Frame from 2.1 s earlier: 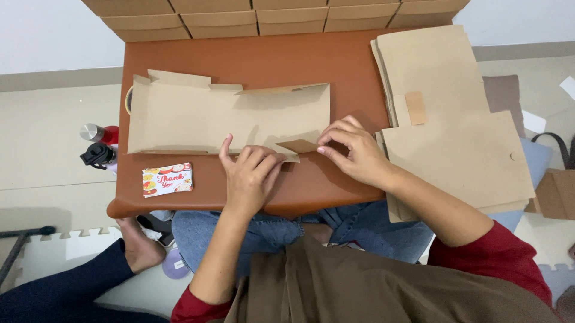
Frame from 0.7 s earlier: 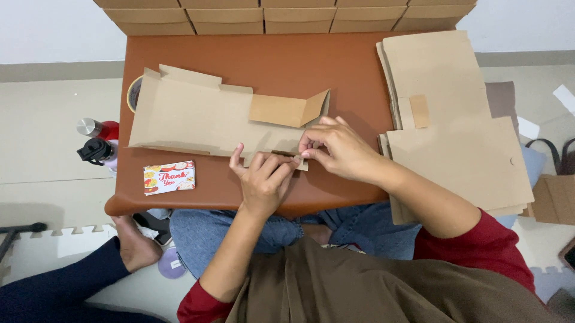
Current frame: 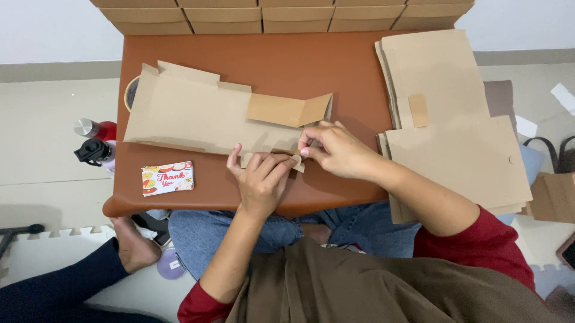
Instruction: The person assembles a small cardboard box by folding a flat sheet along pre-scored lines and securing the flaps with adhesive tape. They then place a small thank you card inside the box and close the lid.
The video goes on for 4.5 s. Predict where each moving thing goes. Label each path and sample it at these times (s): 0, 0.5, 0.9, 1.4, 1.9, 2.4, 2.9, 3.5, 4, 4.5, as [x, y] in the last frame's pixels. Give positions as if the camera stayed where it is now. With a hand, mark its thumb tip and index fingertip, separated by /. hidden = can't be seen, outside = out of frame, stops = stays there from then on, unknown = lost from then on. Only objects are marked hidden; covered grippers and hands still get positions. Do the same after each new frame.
folding cardboard box: [228, 117] [228, 117] [231, 118] [236, 111] [268, 112] [266, 118] [260, 119] [282, 123] [281, 119] [282, 117]
left hand: [289, 159]/[294, 163] [291, 158]/[290, 166] [290, 159]/[290, 148] [287, 156]/[288, 162] [266, 172]/[275, 178] [328, 214]/[315, 191] [287, 204]/[287, 206] [279, 186]/[276, 188] [279, 182]/[274, 186] [278, 180]/[272, 185]
right hand: [305, 153]/[309, 153] [303, 156]/[305, 160] [304, 149]/[306, 151] [290, 135]/[288, 132] [312, 119]/[314, 121] [332, 158]/[324, 153] [329, 157]/[326, 155] [292, 194]/[301, 195] [288, 195]/[299, 197] [286, 195]/[297, 197]

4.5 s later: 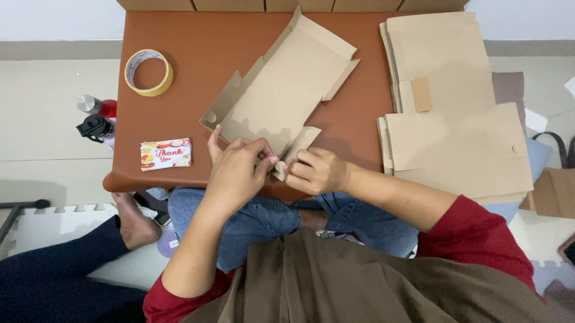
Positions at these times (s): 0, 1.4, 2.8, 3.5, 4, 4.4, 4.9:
left hand: [275, 158]/[269, 163] [280, 176]/[273, 170] [284, 150]/[283, 160] [285, 148]/[284, 157] [281, 147]/[283, 155] [280, 140]/[278, 150] [285, 144]/[280, 133]
right hand: [282, 173]/[293, 176] [282, 161]/[284, 152] [292, 132]/[297, 134] [288, 131]/[298, 135] [289, 128]/[298, 134] [290, 129]/[287, 134] [291, 131]/[278, 134]

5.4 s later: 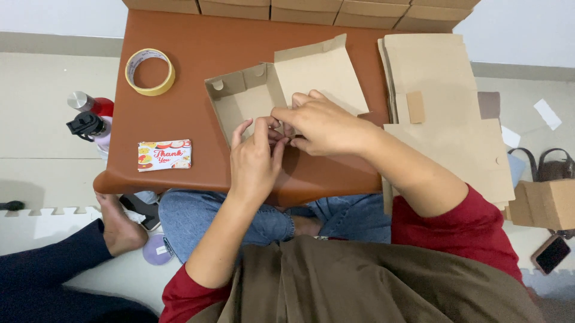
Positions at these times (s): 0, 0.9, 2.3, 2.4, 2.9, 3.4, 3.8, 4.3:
folding cardboard box: [282, 97] [268, 84] [273, 105] stops
left hand: [282, 141]/[276, 130] [245, 136]/[265, 112] [292, 141]/[290, 142] [293, 141]/[288, 141] [289, 141]/[286, 143] [289, 143]/[288, 142] [287, 159]/[285, 144] [285, 148]/[289, 141]
right hand: [297, 142]/[284, 132] [284, 150]/[287, 136] [299, 157]/[306, 164] [299, 158]/[303, 166] [301, 153]/[306, 166] [305, 146]/[307, 160] [301, 147]/[307, 155] [309, 147]/[303, 137]

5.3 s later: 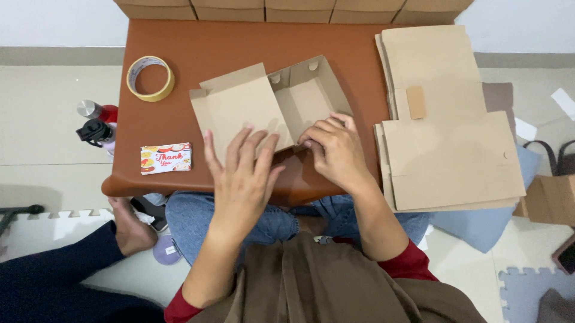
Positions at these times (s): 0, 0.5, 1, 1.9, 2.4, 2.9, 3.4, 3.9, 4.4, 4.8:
folding cardboard box: [274, 109] [281, 109] [281, 107] [284, 113] [284, 112] [282, 112] [291, 119] [334, 120] [345, 110] [346, 106]
left hand: [283, 167]/[276, 136] [236, 177]/[237, 176] [234, 174]/[235, 173] [251, 166]/[248, 168] [255, 163]/[256, 165] [266, 188]/[257, 164] [236, 185]/[243, 147] [322, 170]/[319, 169] [360, 170]/[360, 174] [365, 168]/[364, 171]
right hand: [305, 143]/[303, 145] [302, 152]/[297, 138] [267, 158]/[265, 161] [262, 175]/[264, 181] [259, 173]/[261, 179] [262, 168]/[263, 174] [306, 177]/[299, 186] [425, 133]/[401, 130] [374, 161]/[374, 163] [375, 157]/[375, 158]

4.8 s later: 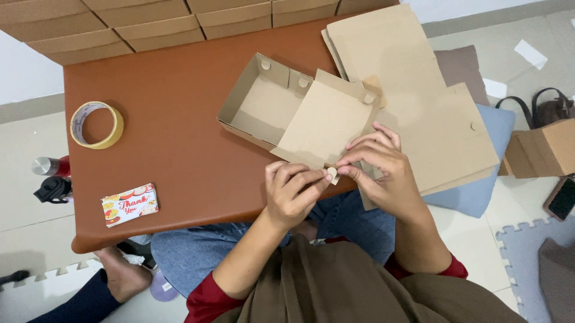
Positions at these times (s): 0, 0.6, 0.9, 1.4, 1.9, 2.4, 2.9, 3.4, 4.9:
folding cardboard box: [298, 117] [297, 115] [297, 113] [298, 115] [288, 115] [255, 112] [251, 107] stops
left hand: [328, 178]/[329, 181] [326, 175]/[326, 182] [328, 172]/[325, 179] [327, 175]/[331, 168] [259, 201]/[245, 178] [248, 179]/[247, 181] [208, 195]/[197, 180] [125, 220]/[119, 208] [118, 228]/[120, 222]
right hand: [336, 164]/[337, 165] [332, 165]/[335, 166] [331, 171]/[333, 170] [335, 179]/[334, 174] [365, 117]/[368, 108] [293, 177]/[292, 178] [254, 199]/[257, 172] [149, 213]/[141, 204] [152, 220]/[143, 216]

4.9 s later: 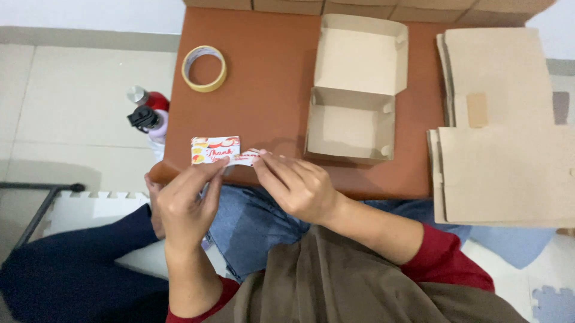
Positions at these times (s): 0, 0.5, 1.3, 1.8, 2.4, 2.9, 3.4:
folding cardboard box: [357, 92] [357, 92] [357, 92] [353, 91] [358, 121] [360, 124] [356, 121]
thank you card: [243, 159] [351, 125] [349, 123] [349, 123] [349, 123] hidden hidden
left hand: [222, 168]/[228, 162] [329, 122]/[327, 130] [334, 90]/[330, 86] [309, 85]/[308, 84] [306, 110]/[320, 85] [311, 157]/[321, 135] [316, 159]/[322, 144]
right hand: [262, 169]/[252, 163] [369, 130]/[368, 135] [387, 90]/[388, 92] [398, 88]/[390, 75] [406, 111]/[395, 89] [408, 151]/[395, 131] [397, 152]/[392, 137]

